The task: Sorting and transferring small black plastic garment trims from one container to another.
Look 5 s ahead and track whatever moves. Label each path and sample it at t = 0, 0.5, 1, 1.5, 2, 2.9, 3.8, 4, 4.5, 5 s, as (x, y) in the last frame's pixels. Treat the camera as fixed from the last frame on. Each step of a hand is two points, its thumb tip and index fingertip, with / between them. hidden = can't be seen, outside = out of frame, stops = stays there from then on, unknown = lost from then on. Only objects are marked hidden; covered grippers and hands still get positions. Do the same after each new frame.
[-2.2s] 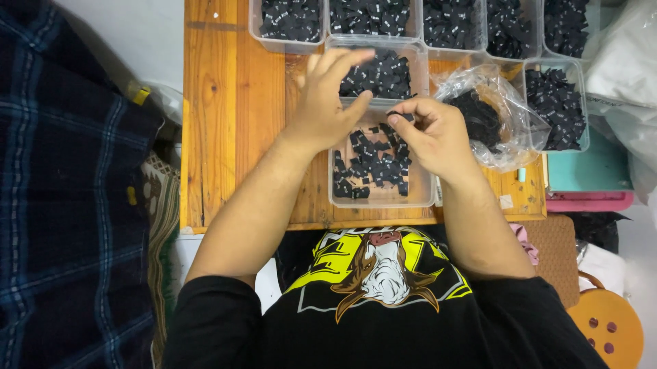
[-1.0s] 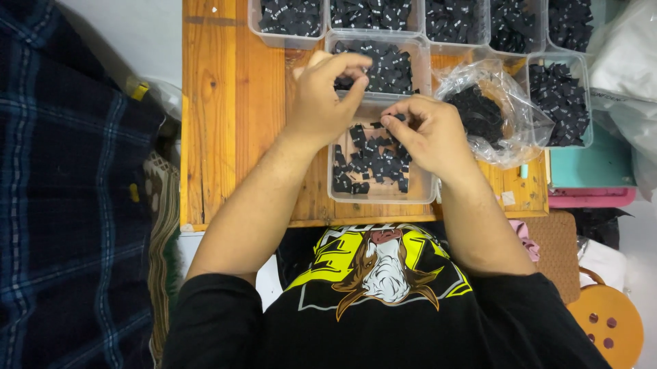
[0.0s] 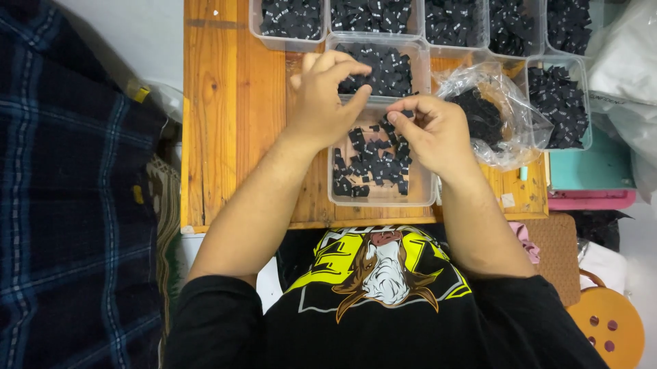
stack of small black garment labels: (401, 114) (393, 111) (397, 111) (387, 110) (389, 105) hidden hidden hidden hidden hidden
left hand: (368, 87)/(373, 76) (384, 112)/(377, 117) (373, 85)/(374, 86) (387, 117)/(386, 108) (386, 110)/(381, 110) (365, 79)/(368, 85) (343, 61)/(346, 63) (344, 63)/(346, 63) (345, 64)/(348, 65) (348, 66)/(350, 67)
right hand: (391, 114)/(388, 113) (391, 112)/(390, 104) (400, 109)/(393, 93) (388, 114)/(389, 74) (387, 114)/(389, 73) (374, 140)/(375, 132) (376, 144)/(371, 137) (376, 147)/(371, 138) (376, 150)/(372, 139) (373, 156)/(361, 132)

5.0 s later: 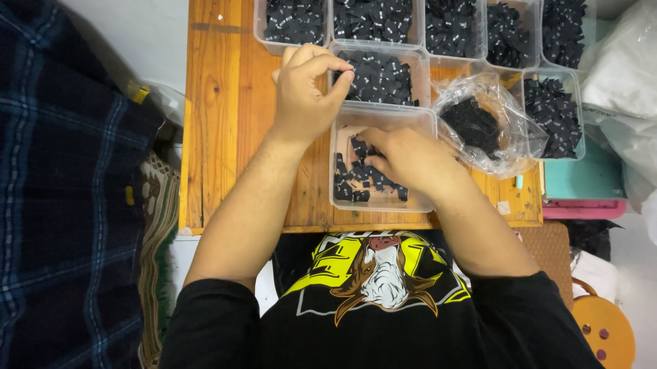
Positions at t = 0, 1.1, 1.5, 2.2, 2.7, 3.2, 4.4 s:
left hand: (350, 73)/(351, 75) (359, 79)/(362, 88) (357, 82)/(361, 88) (358, 84)/(361, 89) (359, 83)/(361, 88) (355, 83)/(361, 85) (339, 72)/(343, 73)
right hand: (372, 162)/(360, 138) (370, 165)/(358, 146) (371, 156)/(365, 155) (370, 160)/(367, 159) (371, 160)/(367, 159) (372, 160)/(365, 159) (367, 93)/(371, 93)

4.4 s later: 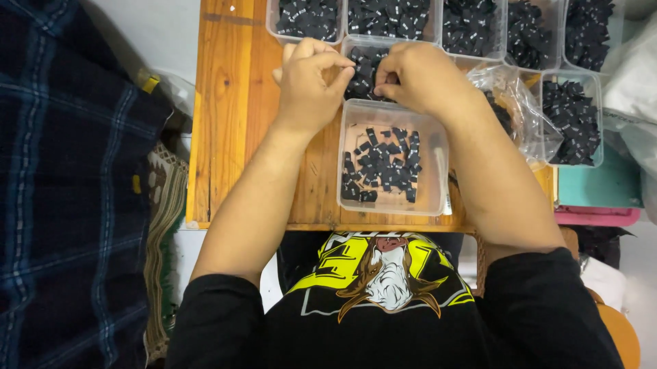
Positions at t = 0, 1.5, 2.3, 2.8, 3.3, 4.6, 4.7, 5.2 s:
small black garment label: hidden (369, 136) (384, 108) hidden hidden hidden hidden hidden
left hand: (352, 68)/(356, 70) (350, 64)/(359, 62) (379, 107)/(381, 107) (369, 83)/(374, 84) (365, 81)/(379, 74) (374, 105)/(377, 108) (374, 110)/(372, 113) (367, 109)/(372, 111)
right hand: (379, 91)/(383, 90) (386, 154)/(361, 140) (387, 114)/(393, 118) (393, 135)/(384, 138) (381, 166)/(381, 172) (385, 143)/(389, 147) (396, 139)/(397, 141) (398, 149)/(382, 145)

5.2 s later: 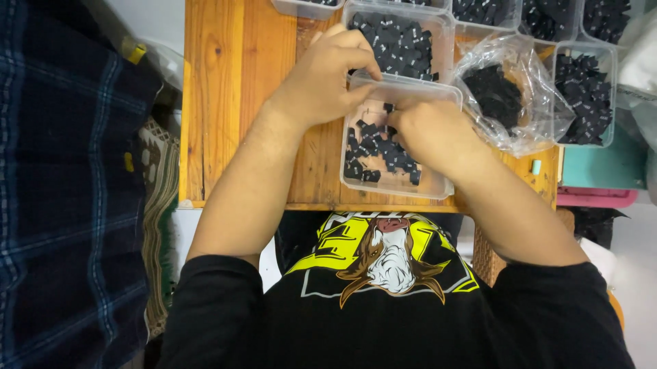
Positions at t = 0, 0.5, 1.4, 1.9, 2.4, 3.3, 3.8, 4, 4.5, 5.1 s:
stack of small black garment labels: hidden (398, 96) (406, 96) (402, 87) (416, 82) hidden hidden hidden hidden hidden
stack of small black garment labels: hidden hidden hidden hidden hidden hidden hidden hidden (411, 96) (427, 88)
left hand: (370, 83)/(375, 86) (389, 88)/(388, 94) (395, 74)/(389, 59) (397, 91)/(387, 92) (386, 62)/(387, 57) (390, 61)/(386, 61) (369, 37)/(376, 35) (385, 53)/(387, 50) (401, 100)/(400, 94) (392, 79)/(385, 85)
right hand: (401, 127)/(384, 123) (403, 94)/(398, 96) (411, 91)/(407, 100) (411, 85)/(408, 90) (423, 78)/(417, 79) (407, 102)/(400, 94) (397, 157)/(398, 149) (391, 141)/(395, 143) (407, 99)/(405, 95) (420, 93)/(422, 83)

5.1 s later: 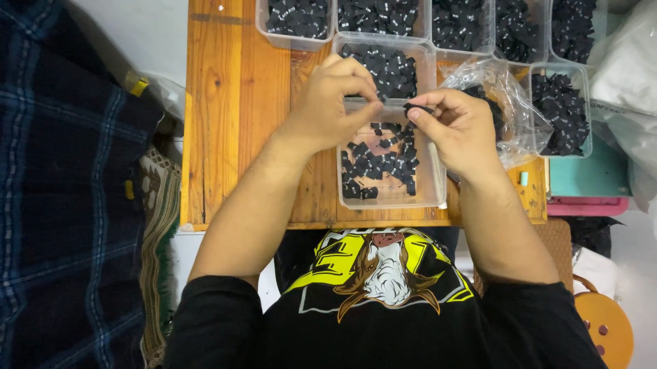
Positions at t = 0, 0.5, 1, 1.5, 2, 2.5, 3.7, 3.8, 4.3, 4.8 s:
stack of small black garment labels: (416, 108) (404, 109) (407, 112) (405, 108) (407, 107) (403, 109) (397, 98) (398, 99) hidden hidden
left hand: (383, 100)/(376, 106) (395, 108)/(390, 107) (381, 90)/(378, 95) (396, 107)/(395, 104) (387, 90)/(390, 77) (392, 98)/(388, 104) (392, 98)/(393, 97) (393, 96)/(388, 101) (384, 79)/(369, 84) (378, 71)/(376, 69)
right hand: (410, 112)/(411, 103) (399, 114)/(398, 102) (401, 114)/(400, 108) (397, 112)/(398, 104) (401, 113)/(403, 100) (397, 113)/(402, 89) (395, 105)/(410, 64) (397, 103)/(415, 56) (382, 163)/(379, 134) (387, 172)/(376, 151)

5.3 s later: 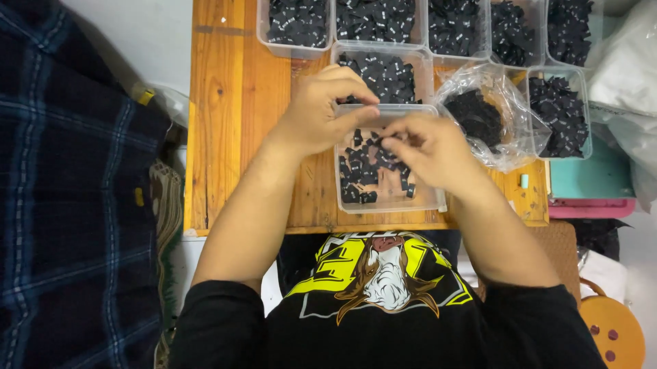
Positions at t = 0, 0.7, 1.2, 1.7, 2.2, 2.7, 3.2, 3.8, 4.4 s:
small black garment label: (388, 137) (392, 130) (379, 108) hidden hidden hidden hidden hidden hidden
clump of small black garment labels: hidden hidden hidden hidden (381, 128) (382, 129) (390, 152) (387, 134) (395, 125)
left hand: (381, 112)/(378, 106) (386, 128)/(386, 124) (377, 106)/(379, 112) (363, 88)/(370, 78) (372, 118)/(371, 118) (372, 121)/(370, 126) (361, 88)/(359, 96) (381, 117)/(372, 120) (380, 134)/(388, 126)
right hand: (386, 142)/(383, 141) (408, 124)/(407, 119) (387, 157)/(384, 144) (374, 171)/(365, 157) (385, 137)/(399, 145) (386, 137)/(396, 143) (385, 157)/(385, 154) (389, 140)/(396, 146) (402, 130)/(412, 143)

